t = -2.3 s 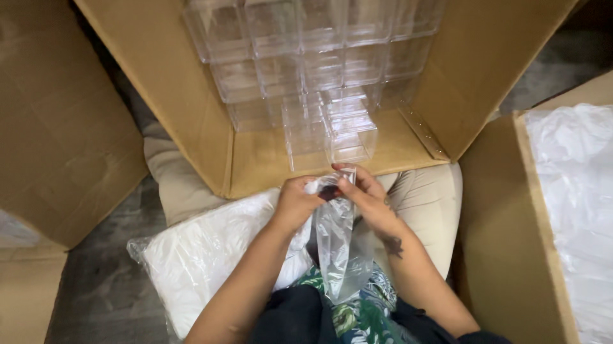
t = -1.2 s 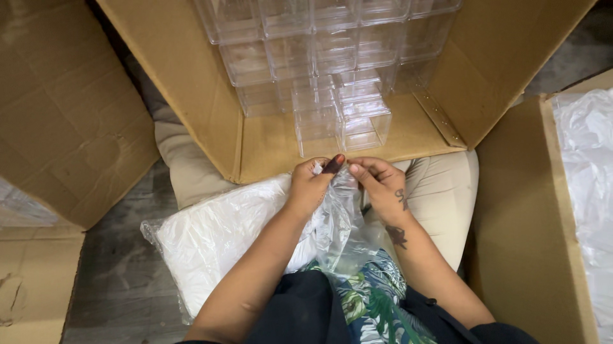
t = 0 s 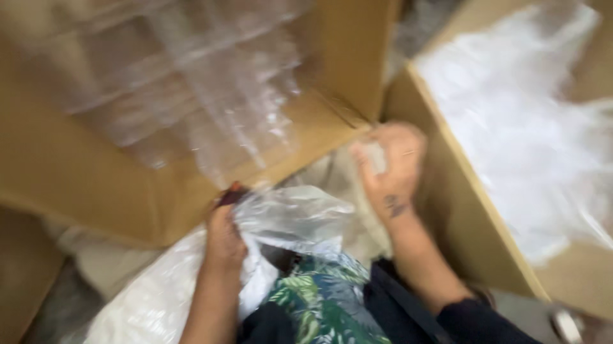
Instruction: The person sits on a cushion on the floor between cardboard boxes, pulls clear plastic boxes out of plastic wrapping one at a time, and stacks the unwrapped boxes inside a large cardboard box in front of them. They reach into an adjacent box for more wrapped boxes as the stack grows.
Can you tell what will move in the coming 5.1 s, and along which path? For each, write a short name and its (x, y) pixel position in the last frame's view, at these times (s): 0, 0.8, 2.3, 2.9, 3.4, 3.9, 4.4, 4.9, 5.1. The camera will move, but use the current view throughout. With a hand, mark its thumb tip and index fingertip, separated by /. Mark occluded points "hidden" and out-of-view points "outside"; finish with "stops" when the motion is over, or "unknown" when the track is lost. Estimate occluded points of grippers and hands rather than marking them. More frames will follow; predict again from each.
clear plastic bag: (292, 215) (274, 229) (266, 219) (275, 223) (274, 223) (283, 214) (279, 209) (278, 215) (277, 214)
left hand: (236, 188)/(241, 188) (229, 190)/(238, 186) (236, 179)/(241, 171) (241, 190)/(244, 177) (242, 178)/(243, 168) (247, 175)/(247, 166) (245, 177)/(245, 169) stops
right hand: (359, 152)/(372, 145) (565, 146)/(588, 132) (475, 102)/(506, 82) (444, 92)/(473, 65) (521, 156)/(545, 130) (542, 56)/(544, 60) (534, 142)/(605, 109) (523, 121)/(580, 78) (524, 114)/(588, 70)

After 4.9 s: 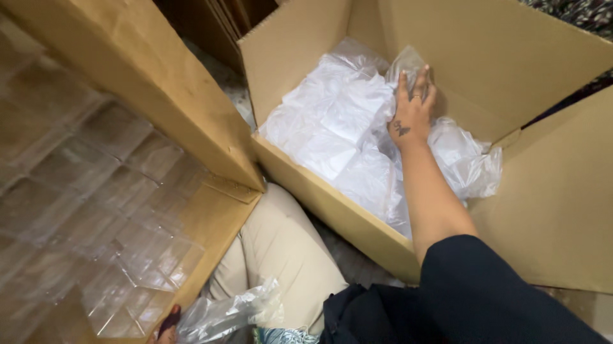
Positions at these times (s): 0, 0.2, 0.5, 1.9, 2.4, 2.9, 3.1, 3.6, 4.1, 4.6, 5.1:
clear plastic bag: (233, 312) (231, 312) (235, 309) (237, 300) (235, 293) (237, 300) (236, 303) (239, 306) (239, 305) (244, 307) (275, 305)
left hand: (179, 296)/(179, 287) (180, 297)/(179, 287) (178, 289)/(178, 280) (176, 288)/(176, 280) (177, 296)/(177, 287) (175, 304)/(176, 298) (173, 308)/(173, 298) (174, 303)/(176, 297) (175, 306)/(177, 297) (180, 304)/(183, 294) (204, 305)/(205, 280)
right hand: (389, 120)/(403, 75) (386, 115)/(404, 67) (384, 109)/(417, 81) (381, 96)/(375, 56) (421, 96)/(429, 103) (359, 188)/(359, 149) (362, 187)/(365, 152) (394, 147)/(432, 125) (355, 197)/(380, 144) (348, 171)/(398, 127) (247, 251)/(244, 220)

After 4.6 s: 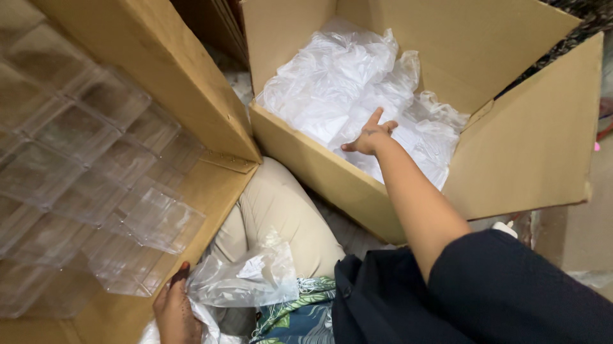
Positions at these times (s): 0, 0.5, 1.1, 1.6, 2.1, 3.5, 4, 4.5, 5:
clear plastic bag: (244, 275) (274, 270) (196, 279) (220, 268) (174, 272) (214, 296) (224, 277) (211, 322) (241, 213)
clear plastic box: (123, 263) (123, 263) (123, 263) (123, 263) (127, 262) (175, 281) (192, 276) (202, 339) (239, 221)
bunch of white plastic bags: (206, 320) (227, 314) (195, 332) (193, 329) (190, 323) (193, 337) (210, 332) (207, 335) (204, 338)
left hand: (184, 272)/(186, 263) (208, 271)/(207, 249) (129, 295)/(140, 277) (143, 294)/(156, 285) (133, 286)/(128, 288) (162, 295)/(162, 277) (183, 289)/(181, 265) (160, 278)/(155, 272) (162, 289)/(146, 284)
right hand: (339, 148)/(384, 107) (249, 209)/(246, 183) (190, 191)/(211, 217) (186, 210)/(205, 228) (172, 242)/(144, 231) (202, 268)/(174, 244) (213, 251)/(184, 234) (214, 281)/(207, 286) (257, 240)/(254, 175)

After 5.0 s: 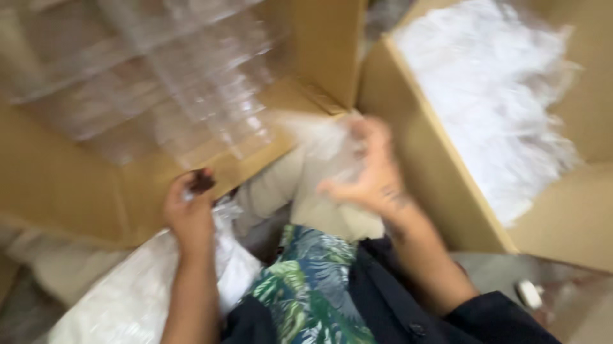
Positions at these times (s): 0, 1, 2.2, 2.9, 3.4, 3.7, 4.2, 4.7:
clear plastic bag: (321, 153) (477, 129) hidden hidden hidden hidden hidden hidden
clear plastic box: (330, 162) (475, 138) hidden hidden hidden hidden hidden hidden
clear plastic bag: hidden hidden (277, 168) (275, 184) (278, 193) (278, 190) (281, 190) (271, 196)
bunch of white plastic bags: (227, 244) (226, 243) (231, 173) (215, 176) (234, 175) (236, 175) (228, 177) (226, 170)
left hand: (208, 183)/(197, 171) (216, 174)/(213, 173) (267, 177)/(252, 164) (257, 169)/(243, 170) (269, 179)/(252, 167) (258, 177)/(255, 167) (258, 173)/(253, 165) (247, 160)/(243, 155)
right hand: (325, 187)/(352, 123) (448, 135)/(467, 142) (295, 141)/(289, 141) (279, 164)/(277, 143) (276, 168)/(273, 152) (273, 165)/(270, 156) (282, 150)/(281, 157) (265, 180)/(262, 168)

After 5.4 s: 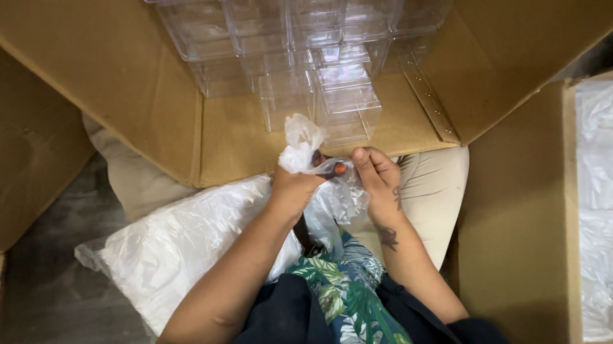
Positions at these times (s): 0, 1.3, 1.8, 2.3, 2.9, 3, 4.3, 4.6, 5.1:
clear plastic bag: (342, 194) (338, 185) (332, 193) (333, 190) (337, 193) (336, 194) (345, 200) (342, 196) (354, 165)
bunch of white plastic bags: (300, 153) (299, 152) (296, 152) (299, 154) (296, 151) (293, 150) (313, 157) (291, 147) (311, 130)
left hand: (335, 172)/(327, 155) (317, 169)/(317, 147) (330, 165)/(316, 155) (327, 151)/(326, 145) (330, 162)/(323, 144) (329, 168)/(321, 144) (334, 167)/(336, 164) (313, 165)/(317, 156) (327, 134)/(324, 117)
right hand: (358, 152)/(347, 165) (342, 176)/(345, 141) (345, 155)/(341, 165) (350, 156)/(347, 172) (353, 159)/(349, 160) (354, 157)/(348, 162) (371, 151)/(353, 163) (407, 143)/(388, 169) (371, 122)/(382, 106)

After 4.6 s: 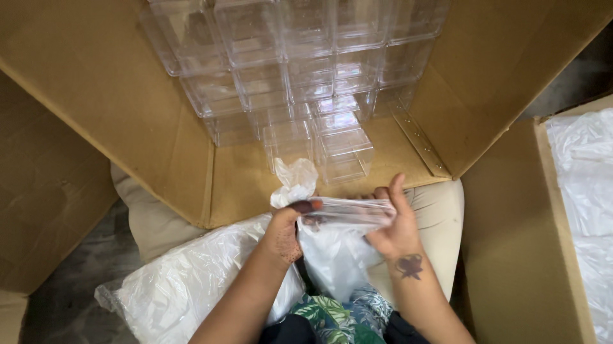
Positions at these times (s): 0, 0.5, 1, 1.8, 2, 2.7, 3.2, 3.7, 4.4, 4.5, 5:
clear plastic box: (345, 151) (343, 157) (344, 202) (317, 271) (421, 257) hidden hidden hidden hidden hidden hidden
clear plastic bag: (343, 234) (352, 204) (363, 225) (313, 253) (412, 244) hidden hidden hidden hidden hidden hidden
bunch of white plastic bags: (293, 189) (310, 172) (309, 183) (258, 183) (240, 167) (304, 201) (304, 186) (301, 184) (297, 184) (299, 189) (289, 188)
clear plastic bag: hidden hidden hidden hidden hidden hidden hidden (348, 189) (339, 206) (340, 210) (341, 223)
left hand: (314, 205)/(318, 196) (325, 176)/(321, 160) (313, 200)/(323, 185) (276, 187)/(277, 176) (266, 174)/(266, 166) (301, 178)/(308, 170) (328, 190)/(322, 172) (328, 184)/(323, 169) (321, 183)/(318, 165) (320, 189)/(326, 171) (306, 180)/(321, 179)
right hand: (401, 181)/(385, 206) (366, 163)/(374, 148) (358, 188)/(353, 172) (336, 329)/(335, 251) (426, 312)/(452, 239) (562, 295)/(609, 267) (337, 217)/(345, 189) (358, 204)/(365, 166) (353, 179)/(347, 175) (354, 180)/(348, 176) (380, 174)/(350, 185)

